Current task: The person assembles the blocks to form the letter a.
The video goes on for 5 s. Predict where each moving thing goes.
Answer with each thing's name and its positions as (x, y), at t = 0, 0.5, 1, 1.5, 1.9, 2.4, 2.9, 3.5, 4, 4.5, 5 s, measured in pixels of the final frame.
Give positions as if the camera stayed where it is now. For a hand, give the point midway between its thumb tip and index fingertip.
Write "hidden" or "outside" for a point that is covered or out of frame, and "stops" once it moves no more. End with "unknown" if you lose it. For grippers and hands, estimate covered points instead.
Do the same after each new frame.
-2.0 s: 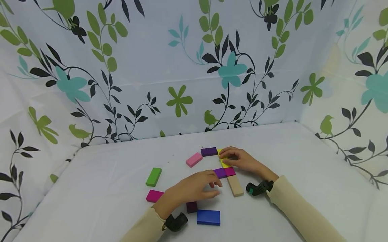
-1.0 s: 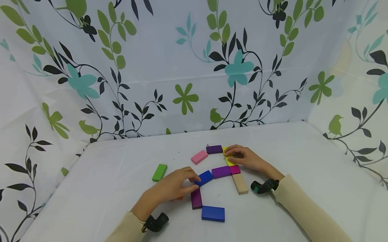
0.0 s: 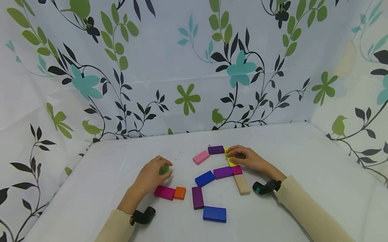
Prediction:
green rectangular block: (164, 169) (161, 171) (163, 172) (166, 171) (170, 170) (177, 171) (191, 171) (208, 172) (223, 177) (235, 187) (240, 197)
left hand: (169, 169) (164, 170) (164, 172) (167, 170) (172, 169) (179, 170) (192, 171) (210, 171) (224, 177) (237, 186) (242, 197)

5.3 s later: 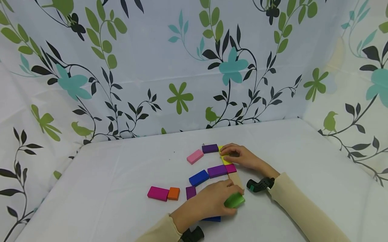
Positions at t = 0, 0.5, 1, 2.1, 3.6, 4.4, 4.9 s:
green rectangular block: (235, 201) (233, 205) (232, 208) stops
left hand: (237, 201) (236, 207) (232, 210) (224, 209) (233, 185) (224, 184) (207, 183)

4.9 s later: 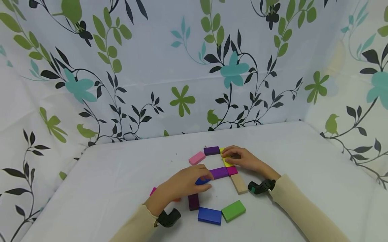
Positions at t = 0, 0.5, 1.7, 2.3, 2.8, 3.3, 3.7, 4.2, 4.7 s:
small orange square block: (178, 200) (178, 200) (176, 192) (183, 186) (196, 184) (210, 183) (224, 187) (235, 192) (241, 192)
left hand: (208, 184) (191, 188) (180, 195) (186, 189) (198, 188) (213, 188) (226, 191) (238, 195) (239, 193)

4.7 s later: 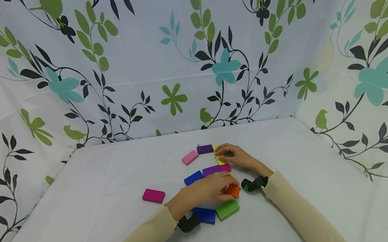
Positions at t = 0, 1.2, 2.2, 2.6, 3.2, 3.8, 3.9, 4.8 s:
small orange square block: (233, 191) (239, 196) stops
left hand: (232, 192) (238, 198) (229, 197) (223, 209) (220, 208) (187, 195) (183, 194) (156, 193)

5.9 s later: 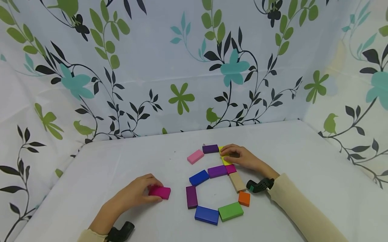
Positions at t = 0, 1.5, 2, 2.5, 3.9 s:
magenta rectangular block: (159, 192) (185, 184) (204, 188) (223, 192) (262, 202)
left hand: (160, 194) (183, 186) (203, 190) (220, 193) (257, 202)

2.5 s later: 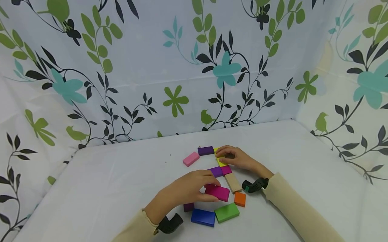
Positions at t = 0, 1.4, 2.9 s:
magenta rectangular block: (217, 193) (256, 202) (256, 205)
left hand: (215, 194) (251, 202) (251, 205)

